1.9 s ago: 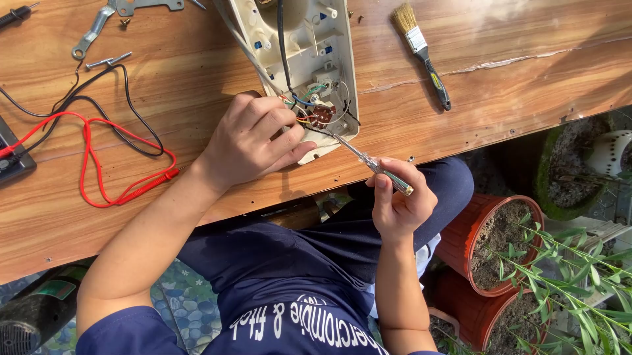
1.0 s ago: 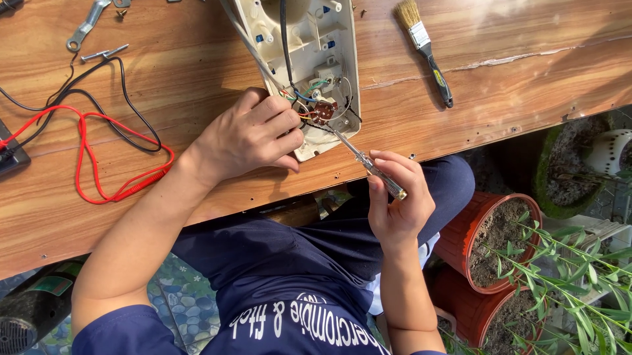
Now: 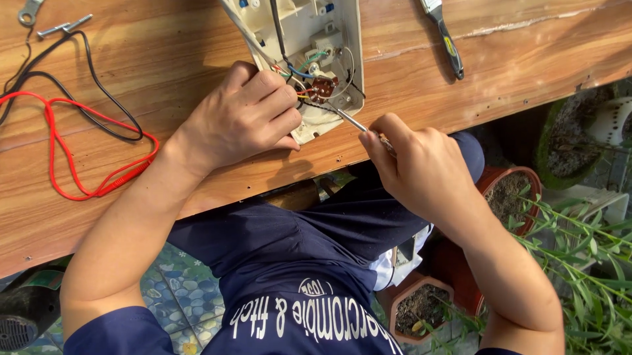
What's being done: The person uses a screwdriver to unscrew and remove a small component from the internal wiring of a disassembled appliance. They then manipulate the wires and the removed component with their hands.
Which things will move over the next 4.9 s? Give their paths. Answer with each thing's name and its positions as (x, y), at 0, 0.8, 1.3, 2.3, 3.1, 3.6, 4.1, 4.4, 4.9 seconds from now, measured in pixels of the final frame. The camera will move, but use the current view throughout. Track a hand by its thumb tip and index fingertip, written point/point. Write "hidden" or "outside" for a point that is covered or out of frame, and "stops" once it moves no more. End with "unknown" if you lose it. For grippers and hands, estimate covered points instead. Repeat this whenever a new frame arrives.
clear-handled tester screwdriver: (367, 132) (354, 111) (376, 132) (375, 114) (365, 108) (362, 104) stops
cream plastic appliance housing with wiring: (299, 22) (312, 54) (323, 31) (330, 26) (333, 31) (332, 36) (333, 39) (335, 39) (337, 49)
left hand: (305, 143)/(278, 116) (299, 143)/(284, 106) (312, 142)/(297, 107) (328, 136)/(303, 110) (316, 142)/(305, 111) stops
right hand: (367, 139)/(383, 142) (378, 123)/(387, 133) (372, 141)/(401, 162) (376, 116)/(397, 148) (369, 115)/(392, 131) (408, 128)/(393, 139) (397, 129)/(391, 142) (362, 107)/(391, 136) (364, 107)/(392, 130)

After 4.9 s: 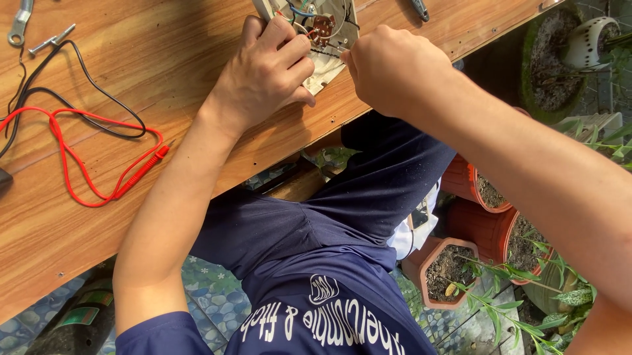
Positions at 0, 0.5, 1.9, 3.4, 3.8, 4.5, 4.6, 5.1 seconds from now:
clear-handled tester screwdriver: (342, 55) (336, 61) (391, 52) (385, 50) (385, 53) (383, 54) (384, 53) (375, 84)
cream plastic appliance housing with wiring: (308, 8) (310, 15) outside outside outside stops
left hand: (311, 106)/(291, 72) (310, 108)/(290, 73) (331, 94)/(321, 77) outside outside outside outside (369, 52)/(374, 42)
right hand: (346, 58)/(376, 76) (373, 55)/(372, 66) (395, 60)/(402, 48) (407, 56)/(400, 55) (400, 59)/(397, 58) (397, 61)/(394, 59) (397, 61)/(395, 59) (362, 89)/(368, 81)

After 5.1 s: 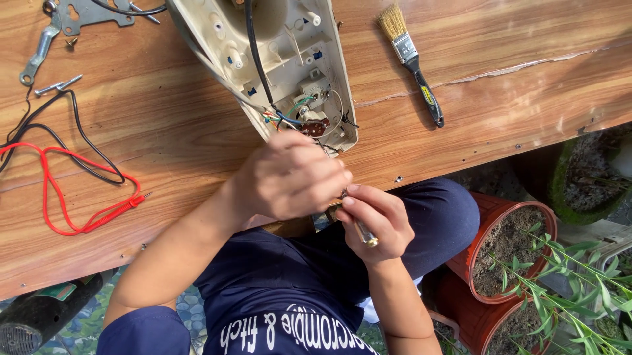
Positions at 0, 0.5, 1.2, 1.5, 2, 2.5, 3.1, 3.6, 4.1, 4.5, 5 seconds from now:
clear-handled tester screwdriver: (351, 208) (352, 208) (347, 189) (351, 191) (349, 192) (347, 185) (351, 188) (352, 183) (351, 183) (346, 182) (342, 188)
cream plastic appliance housing with wiring: (279, 64) (279, 61) (275, 58) (275, 57) (277, 55) (270, 51) (270, 52) (266, 50) (265, 43) stops
left hand: (338, 196)/(350, 182) (333, 185)/(355, 176) (337, 172)/(347, 167) (339, 175)/(354, 165) (339, 173)/(357, 167) (336, 169)/(348, 163) (339, 172)/(353, 160) (337, 176)/(356, 162) (336, 170)/(355, 160) (332, 166)/(350, 159) (326, 185)/(342, 170)
right hand: (334, 211)/(345, 201) (338, 207)/(338, 201) (342, 224)/(373, 218) (346, 232)/(373, 218) (343, 229)/(371, 217) (345, 224)/(357, 208) (361, 221)/(354, 200) (360, 234)/(396, 200) (358, 213)/(379, 204) (349, 217)/(372, 204) (352, 218)/(362, 212)

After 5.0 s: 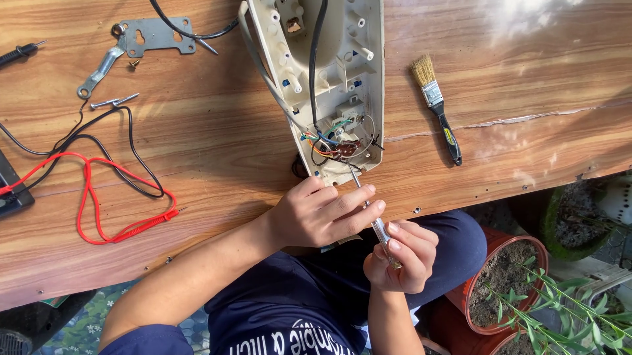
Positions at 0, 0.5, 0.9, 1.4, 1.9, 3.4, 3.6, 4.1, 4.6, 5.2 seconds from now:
clear-handled tester screwdriver: (375, 221) (376, 220) (375, 223) (376, 221) (380, 226) (373, 225) (374, 227) (374, 226) (373, 226) (380, 233)
left hand: (366, 218)/(380, 206) (368, 214)/(380, 205) (369, 214)/(390, 208) (368, 219)/(390, 210) (372, 216)/(384, 207) (367, 216)/(386, 213) (369, 216)/(389, 214) (365, 220)/(386, 213) (363, 220)/(386, 216) (370, 224)/(394, 218)
right hand: (385, 250)/(394, 245) (383, 250)/(391, 244) (372, 256)/(385, 230) (372, 245)/(385, 234) (378, 251)/(408, 240) (371, 258)/(384, 241) (372, 258)/(385, 241) (369, 255)/(383, 242) stops

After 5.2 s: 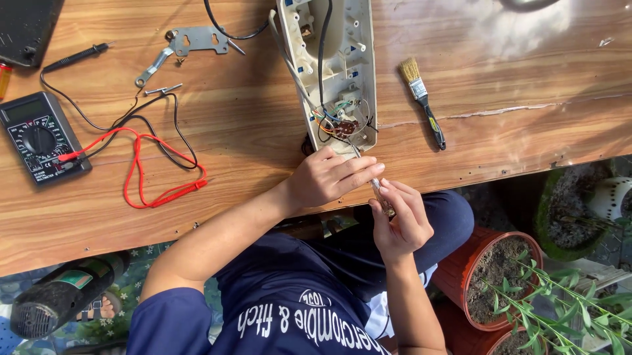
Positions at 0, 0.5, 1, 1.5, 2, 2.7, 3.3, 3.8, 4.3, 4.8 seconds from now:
left hand: (368, 175)/(386, 167) (368, 172)/(383, 162) (362, 165)/(378, 157) (366, 167)/(385, 162) (365, 170)/(383, 162) (369, 171)/(382, 162) (371, 171)/(379, 164) (369, 171)/(383, 163) (373, 169)/(381, 157) (371, 173)/(377, 165)
right hand: (369, 198)/(381, 188) (377, 190)/(387, 180) (385, 186)/(394, 177) (382, 191)/(391, 179) (381, 199)/(385, 176) (383, 195)/(393, 177) (385, 199)/(408, 171) (384, 198)/(394, 168) (388, 194)/(396, 181) (376, 189)/(382, 189)

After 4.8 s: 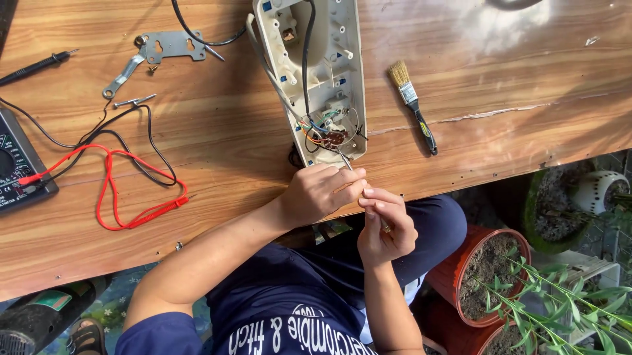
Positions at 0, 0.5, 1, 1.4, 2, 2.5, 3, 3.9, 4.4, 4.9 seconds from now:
left hand: (362, 189)/(368, 181) (363, 187)/(379, 176) (364, 189)/(378, 177) (368, 188)/(380, 173) (363, 182)/(380, 173) (362, 184)/(383, 173) (360, 183)/(376, 173) (361, 188)/(375, 178) (359, 190)/(372, 179) (359, 196)/(371, 184)
right hand: (368, 207)/(374, 206) (362, 210)/(372, 203) (366, 207)/(381, 201) (372, 209)/(382, 197) (378, 215)/(389, 205) (379, 209)/(396, 206) (381, 209)/(393, 196) (368, 216)/(382, 208) (357, 218)/(372, 211) (363, 223)/(377, 214)

